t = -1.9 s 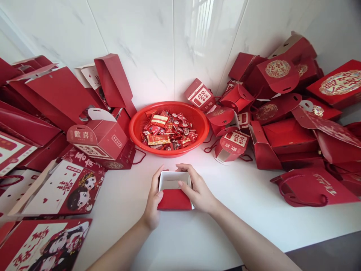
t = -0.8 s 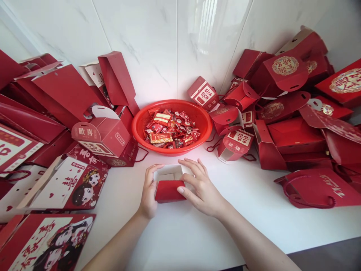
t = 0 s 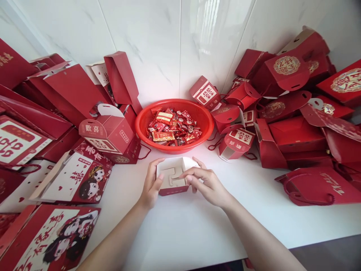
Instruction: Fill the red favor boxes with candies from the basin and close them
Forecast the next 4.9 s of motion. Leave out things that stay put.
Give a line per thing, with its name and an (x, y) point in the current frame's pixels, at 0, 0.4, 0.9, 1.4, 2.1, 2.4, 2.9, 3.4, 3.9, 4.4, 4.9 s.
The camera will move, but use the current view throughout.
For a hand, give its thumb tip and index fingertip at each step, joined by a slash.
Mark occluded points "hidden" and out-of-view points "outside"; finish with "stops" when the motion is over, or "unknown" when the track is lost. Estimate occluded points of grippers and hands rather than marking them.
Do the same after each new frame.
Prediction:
red favor box with gold emblem: (174, 176) (181, 177) (194, 179) (188, 169) stops
small dark red wrapped candy: hidden hidden hidden hidden hidden (174, 133) (186, 166) stops
left hand: (163, 175)/(164, 160) (182, 196)/(170, 158) (195, 193)/(190, 158) (185, 183)/(178, 152) (186, 183)/(181, 153) (186, 182)/(181, 152) (188, 187)/(183, 157) (186, 185)/(182, 156) stops
right hand: (189, 180)/(181, 179) (187, 192)/(184, 158) (206, 166)/(197, 153) (177, 147)/(176, 145) (173, 138)/(168, 134) (170, 137)/(170, 138) (193, 151)/(191, 152) (183, 130)/(183, 128) (193, 141)/(186, 134) (191, 133)/(190, 134) (187, 126)/(191, 126)

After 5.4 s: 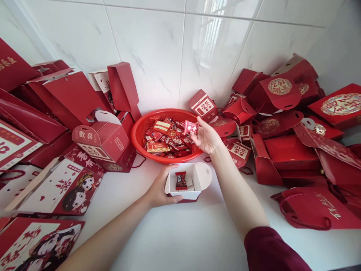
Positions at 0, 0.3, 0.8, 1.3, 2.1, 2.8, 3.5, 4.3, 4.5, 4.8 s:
pink and white wrapped candy: (191, 128) (185, 130) (187, 138) (177, 184) hidden hidden hidden hidden hidden hidden
right hand: (194, 120)/(190, 124) (187, 128)/(185, 131) (185, 139)/(184, 139) (177, 167)/(178, 166) (187, 159)/(178, 152) (179, 150)/(178, 153) (176, 158)/(174, 160) (176, 154)/(172, 155) (175, 154)/(174, 156) (174, 145)/(173, 149)

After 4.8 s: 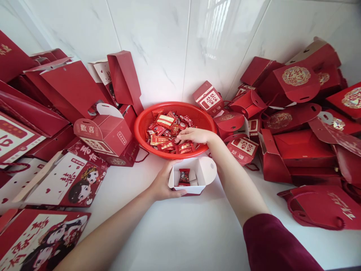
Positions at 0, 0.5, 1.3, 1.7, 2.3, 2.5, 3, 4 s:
red favor box with gold emblem: (188, 175) (189, 176) (188, 176) (191, 181) (185, 196) (182, 199) (183, 199) (185, 190)
small dark red wrapped candy: (184, 175) (184, 175) (184, 175) (184, 175) (184, 175) (180, 188) (180, 188) hidden
red candy packet with gold lettering: (178, 140) (177, 140) (178, 125) (191, 169) (186, 202) (185, 204) (184, 202) hidden
left hand: (185, 194)/(181, 161) (185, 194)/(181, 161) (186, 194)/(181, 161) (187, 195)/(182, 161) (180, 226)/(174, 173) (159, 206)/(160, 163) (153, 184)/(168, 174) (169, 202)/(176, 193)
right hand: (177, 140)/(176, 144) (181, 143)/(175, 139) (181, 127)/(179, 123) (186, 168)/(181, 165) (219, 168)/(214, 159) (207, 186)/(201, 162) (200, 222)/(203, 163) (198, 192)/(196, 164)

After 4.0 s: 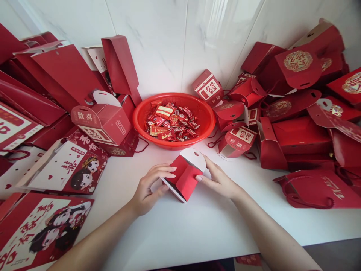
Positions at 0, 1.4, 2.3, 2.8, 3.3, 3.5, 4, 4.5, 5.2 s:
red favor box with gold emblem: (183, 175) (164, 178) (163, 175) (146, 169) (107, 162) stops
red favor box with white label and cord: (237, 142) (237, 142) (237, 142) (237, 142) (237, 142) (237, 142) (237, 142) (238, 141) (225, 155)
left hand: (168, 186)/(175, 178) (151, 168)/(159, 164) (173, 198)/(172, 173) (154, 187)/(161, 165) (117, 170)/(120, 149) (117, 167)/(117, 147) (134, 163)/(121, 144) (177, 201)/(185, 183) (176, 199)/(182, 183)
right hand: (196, 177)/(194, 152) (187, 202)/(175, 177) (186, 195)/(175, 177) (186, 194)/(176, 176) (186, 193)/(176, 178) (186, 193)/(175, 179) (193, 179)/(185, 170) (225, 148)/(235, 136) (237, 146)/(237, 145)

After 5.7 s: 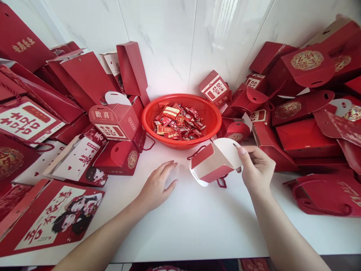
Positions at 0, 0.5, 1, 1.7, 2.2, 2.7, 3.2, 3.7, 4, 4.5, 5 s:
red favor box with white label and cord: (215, 161) (190, 168) (186, 173) (189, 176) (191, 173) (186, 172) (186, 180) (189, 180) (190, 188) (194, 183) (196, 171)
left hand: (174, 180)/(177, 164) (163, 172)/(171, 165) (167, 180)/(179, 166) (161, 183)/(168, 184) (171, 182)/(180, 173) (172, 184)/(168, 193) (173, 193)/(170, 192) (179, 203)/(167, 196) (182, 200)/(174, 193) (192, 197)/(183, 155) (197, 186)/(192, 151)
right hand: (239, 149)/(235, 153) (214, 158)/(214, 150) (203, 185)/(189, 179) (208, 188)/(192, 182) (214, 178)/(204, 181) (218, 171)/(211, 171) (207, 182)/(199, 177) (208, 173)/(199, 173) (203, 163)/(193, 161) (208, 155)/(195, 165) (207, 143)/(203, 158)

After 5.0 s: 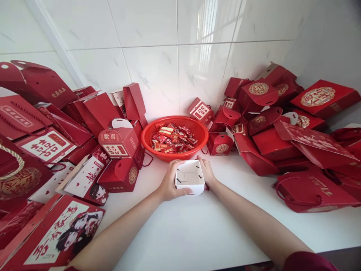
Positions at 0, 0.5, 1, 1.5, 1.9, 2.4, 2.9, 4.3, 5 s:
shiny red candy packet: hidden hidden hidden hidden (183, 144) (183, 143) (178, 175) stops
left hand: (192, 192)/(186, 161) (186, 186)/(179, 162) (186, 185)/(179, 160) (185, 186)/(180, 160) (187, 190)/(180, 161) (186, 190)/(177, 159) (187, 189)/(179, 159) (184, 187)/(179, 160) (184, 186)/(179, 161)
right hand: (198, 154)/(198, 169) (206, 139)/(203, 145) (172, 146)/(172, 148) (184, 153)/(180, 152) (184, 139)/(184, 140) (184, 135)/(185, 137) (186, 174)/(185, 179) (179, 141)/(174, 133) (179, 138)/(180, 137)

